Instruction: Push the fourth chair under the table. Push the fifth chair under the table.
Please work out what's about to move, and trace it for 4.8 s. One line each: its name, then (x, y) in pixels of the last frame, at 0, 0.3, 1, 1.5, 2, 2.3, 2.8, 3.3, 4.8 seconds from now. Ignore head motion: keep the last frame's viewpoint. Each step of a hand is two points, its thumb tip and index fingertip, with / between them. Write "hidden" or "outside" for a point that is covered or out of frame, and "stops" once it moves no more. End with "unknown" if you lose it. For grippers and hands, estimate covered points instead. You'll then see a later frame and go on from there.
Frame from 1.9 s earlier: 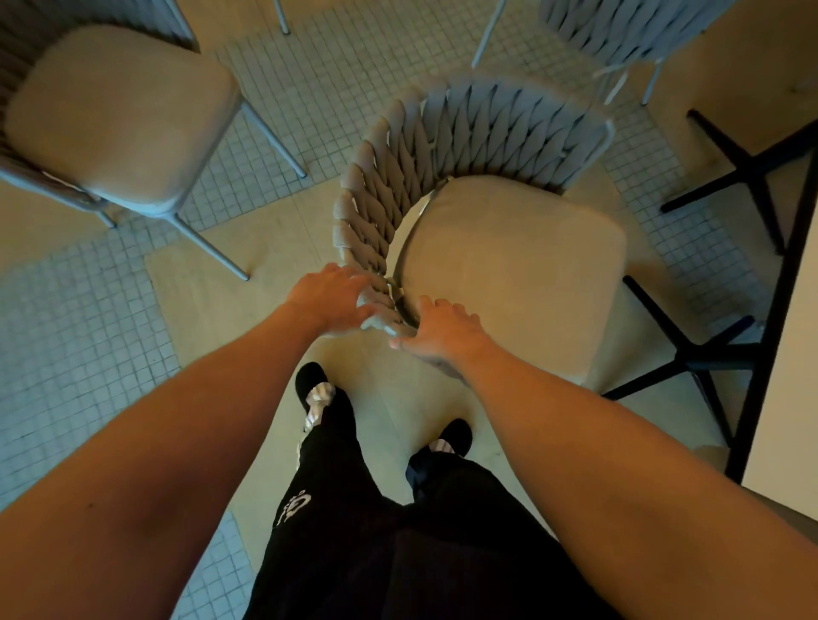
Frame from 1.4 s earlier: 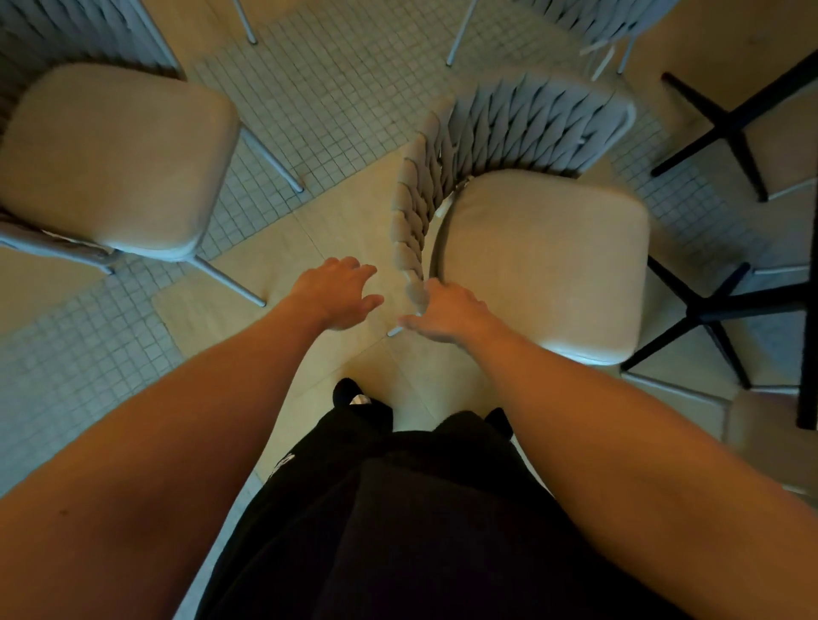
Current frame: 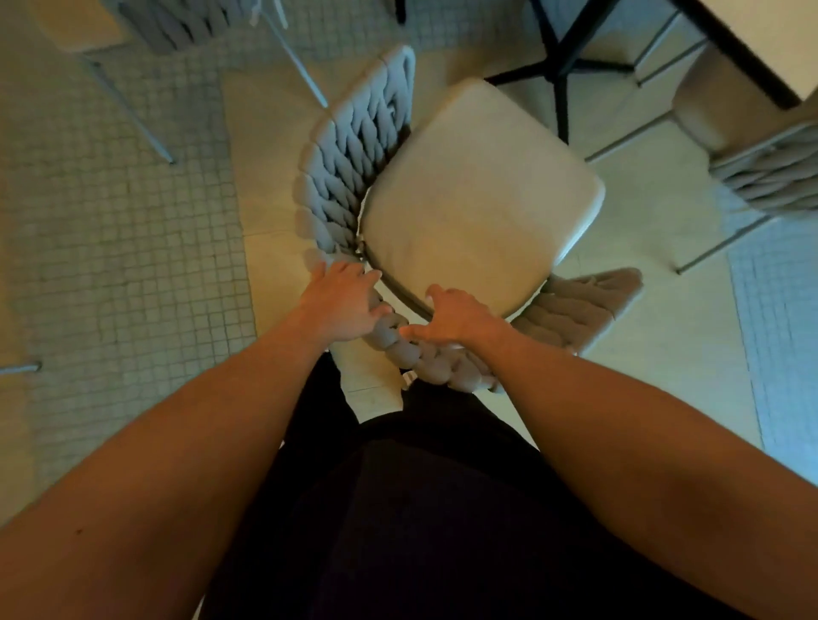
grey woven-back chair with beige seat: (460, 224) (460, 224) (453, 235) (468, 205) (481, 163) (485, 145) (490, 152) (489, 135) (489, 135)
left hand: (389, 304)/(375, 271) (373, 298)/(371, 260) (347, 286)/(358, 297) (359, 245)/(367, 257) (382, 190)/(388, 200) (382, 158)/(390, 169) (391, 158)/(398, 171) (392, 176)/(412, 153) outside
right hand: (399, 331)/(429, 299) (379, 314)/(419, 299) (361, 342)/(398, 335) (373, 302)/(410, 295) (400, 240)/(433, 235) (397, 203)/(431, 205) (405, 208)/(439, 210) (414, 212)/(449, 204) outside

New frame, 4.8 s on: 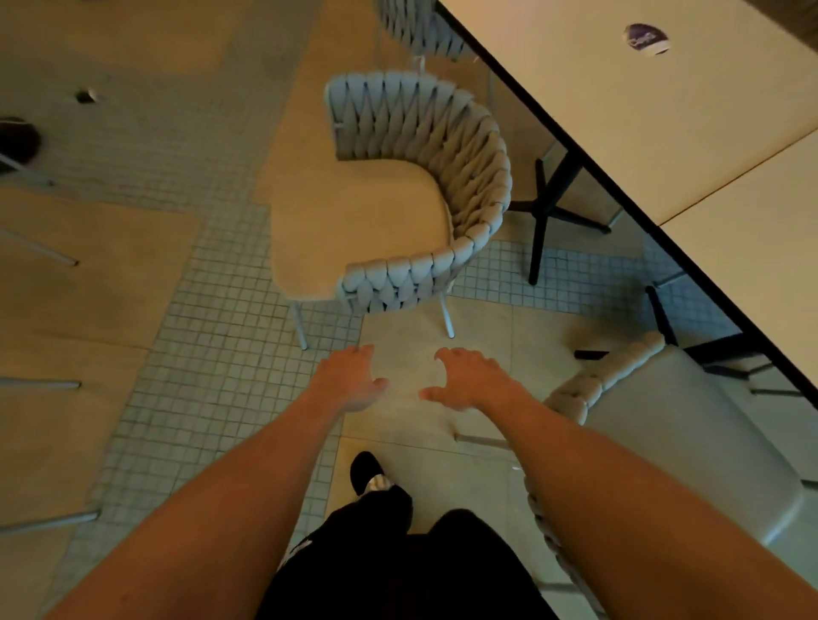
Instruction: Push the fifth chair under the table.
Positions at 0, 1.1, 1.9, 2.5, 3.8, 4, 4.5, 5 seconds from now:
grey woven-back chair with beige seat: (390, 205) (387, 222) (385, 227) (385, 234) (373, 240) stops
left hand: (389, 379)/(369, 345) (401, 287)/(390, 268) (327, 265)/(348, 256) (351, 282)/(347, 269) (332, 273)/(348, 271) (322, 275)/(334, 269) (401, 287)/(389, 272) (415, 268)/(415, 260)
right hand: (419, 391)/(437, 353) (431, 268)/(440, 253) (369, 269)/(398, 268) (408, 279)/(399, 265) (370, 283)/(381, 274) (360, 281)/(369, 268) (441, 266)/(425, 252) (453, 250)/(451, 239)

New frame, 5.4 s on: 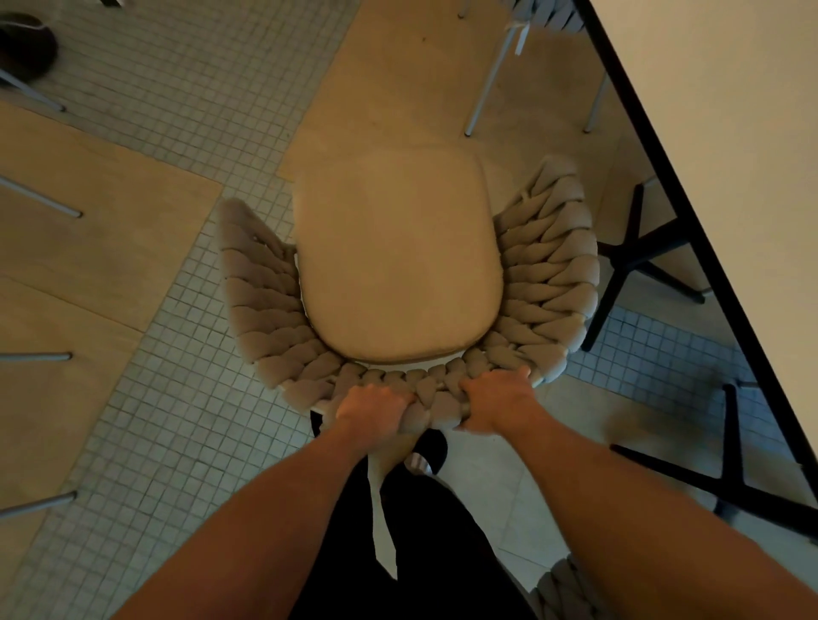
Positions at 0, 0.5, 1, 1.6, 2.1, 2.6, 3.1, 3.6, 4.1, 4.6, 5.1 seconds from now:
grey woven-back chair with beige seat: (404, 275) (394, 270) (394, 270) (392, 267) (396, 271) (399, 272) (398, 271) (397, 276) (391, 291) stops
left hand: (395, 417)/(408, 399) (308, 388)/(338, 375) (405, 444)/(400, 400) (439, 421)/(444, 406) (370, 423)/(385, 410) (303, 408)/(331, 393) (431, 448)/(434, 407) (415, 453)/(420, 419) (371, 478)/(390, 436) (390, 444)/(380, 391) (331, 389)/(344, 337)
right hand: (450, 426)/(466, 396) (370, 430)/(393, 392) (463, 433)/(448, 387) (497, 416)/(496, 374) (430, 438)/(450, 388) (379, 451)/(390, 410) (482, 436)/(474, 393) (461, 451)/(467, 407) (432, 475)/(437, 428) (396, 469)/(421, 405) (334, 413)/(394, 378)

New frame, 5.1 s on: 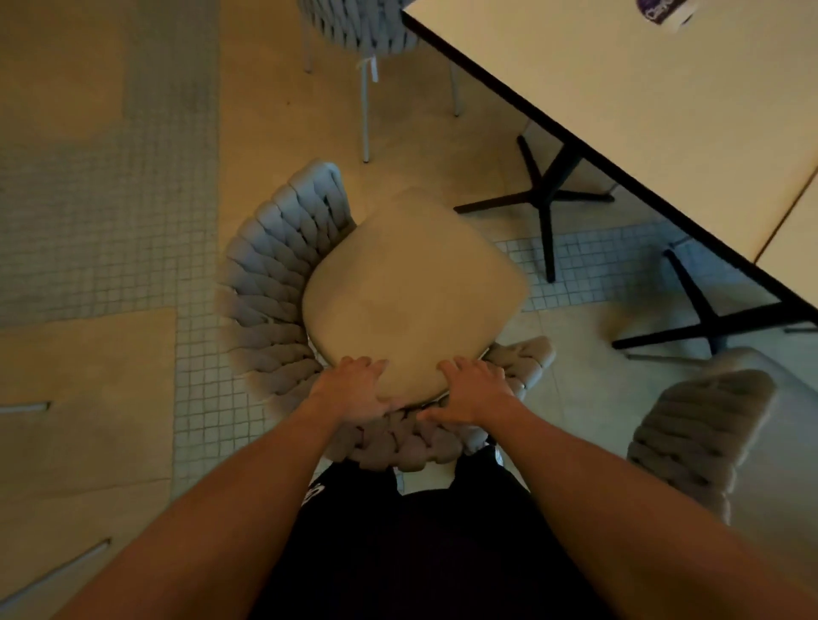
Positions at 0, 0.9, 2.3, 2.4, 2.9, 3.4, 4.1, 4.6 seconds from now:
grey woven-back chair with beige seat: (390, 313) (390, 313) (409, 294) (415, 290) (455, 276) (471, 271) (484, 260) (484, 260)
left hand: (404, 397)/(385, 357) (342, 429)/(356, 378) (285, 344)/(298, 350) (295, 336)/(307, 343) (350, 309)/(362, 320) (376, 305)/(385, 316) (383, 313)/(391, 286) (333, 258)/(332, 227)
right hand: (417, 413)/(441, 366) (333, 456)/(386, 428) (340, 408)/(374, 393) (349, 398)/(383, 386) (404, 373)/(432, 368) (435, 368)/(461, 363) (412, 338)/(440, 324) (351, 292)/(382, 273)

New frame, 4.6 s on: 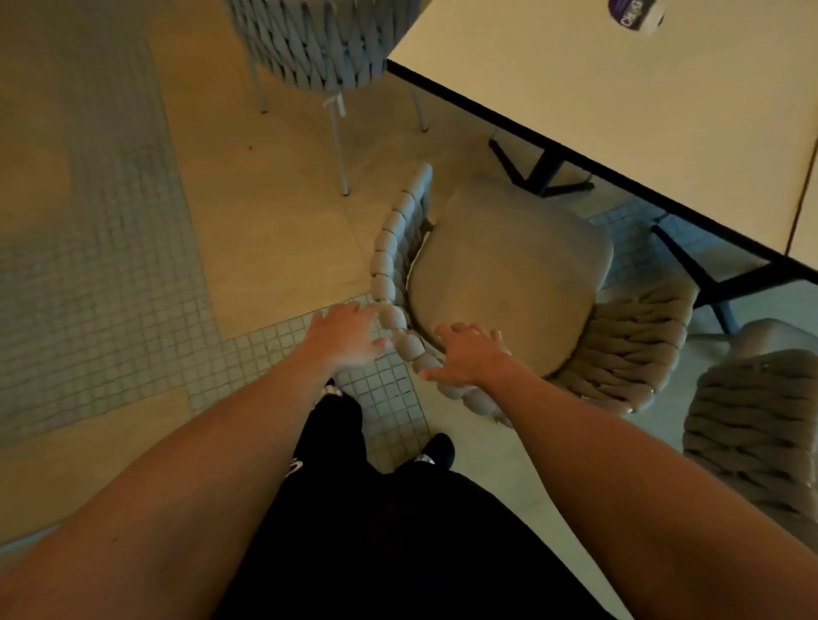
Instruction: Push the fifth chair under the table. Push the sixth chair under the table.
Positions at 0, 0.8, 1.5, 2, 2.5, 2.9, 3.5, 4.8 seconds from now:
grey woven-back chair with beige seat: (326, 38) (326, 38) (326, 38) (326, 38) (326, 38) outside outside outside
left hand: (393, 339)/(379, 302) (224, 221)/(216, 199) (219, 90)/(216, 76) (234, 16)/(232, 9) outside outside outside (279, 2)/outside
right hand: (421, 372)/(440, 340) (252, 233)/(285, 209) (257, 105)/(286, 97) (262, 32)/(293, 33) outside outside/(310, 2) outside/(301, 6) (324, 7)/(338, 3)

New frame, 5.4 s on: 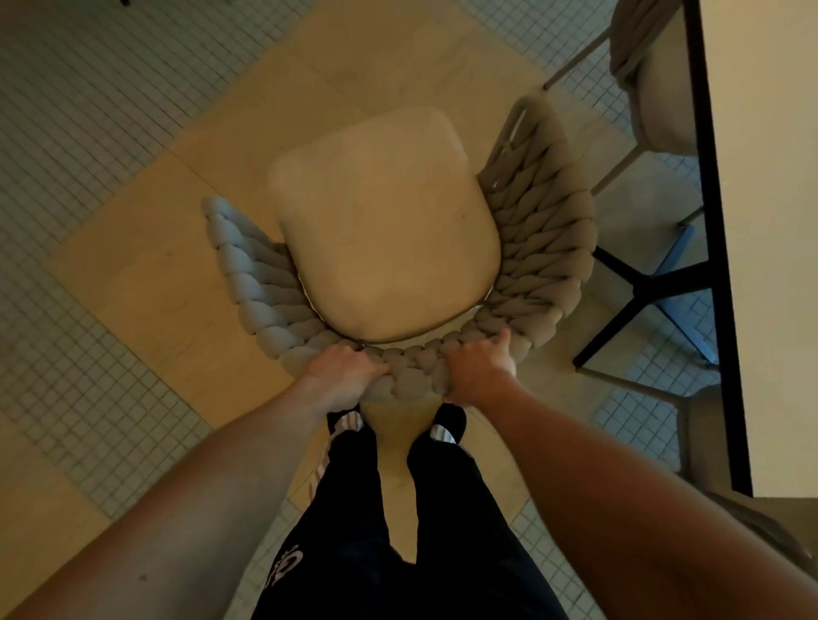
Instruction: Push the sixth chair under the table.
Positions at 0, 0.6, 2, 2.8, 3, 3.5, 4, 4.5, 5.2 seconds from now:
grey woven-back chair with beige seat: (399, 243) (403, 246) (385, 248) (380, 245) (379, 245) (387, 253) (382, 269) (368, 280) (340, 288)
left hand: (361, 376)/(387, 373) (313, 379)/(316, 367) (326, 387)/(358, 377) (451, 414)/(440, 383) (445, 395)/(451, 370) (409, 413)/(425, 396) (313, 404)/(350, 397) (267, 383)/(299, 384) (274, 422)/(271, 371)
right hand: (442, 394)/(454, 357) (413, 393)/(407, 367) (433, 390)/(428, 382) (504, 379)/(478, 342) (509, 364)/(499, 322) (484, 393)/(494, 357) (400, 435)/(420, 402) (337, 446)/(377, 409) (300, 450)/(333, 395)

